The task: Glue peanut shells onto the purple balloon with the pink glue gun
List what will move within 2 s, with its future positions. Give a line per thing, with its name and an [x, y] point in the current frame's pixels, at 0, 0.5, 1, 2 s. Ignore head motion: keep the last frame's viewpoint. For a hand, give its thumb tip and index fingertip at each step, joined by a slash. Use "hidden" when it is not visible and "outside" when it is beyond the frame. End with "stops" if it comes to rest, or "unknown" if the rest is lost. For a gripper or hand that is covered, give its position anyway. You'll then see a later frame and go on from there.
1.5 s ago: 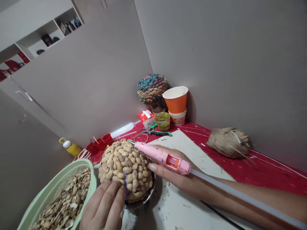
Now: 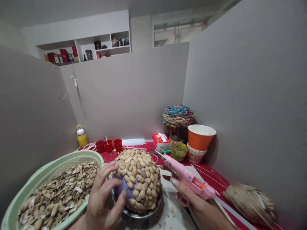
pink glue gun: [187, 177] [172, 154] [161, 155] [163, 157]
left hand: [119, 188]/[122, 185] [124, 190]/[123, 182] stops
right hand: [171, 177]/[164, 174] [160, 155]/[154, 148] [151, 158]/[144, 150] [153, 160]/[146, 151]

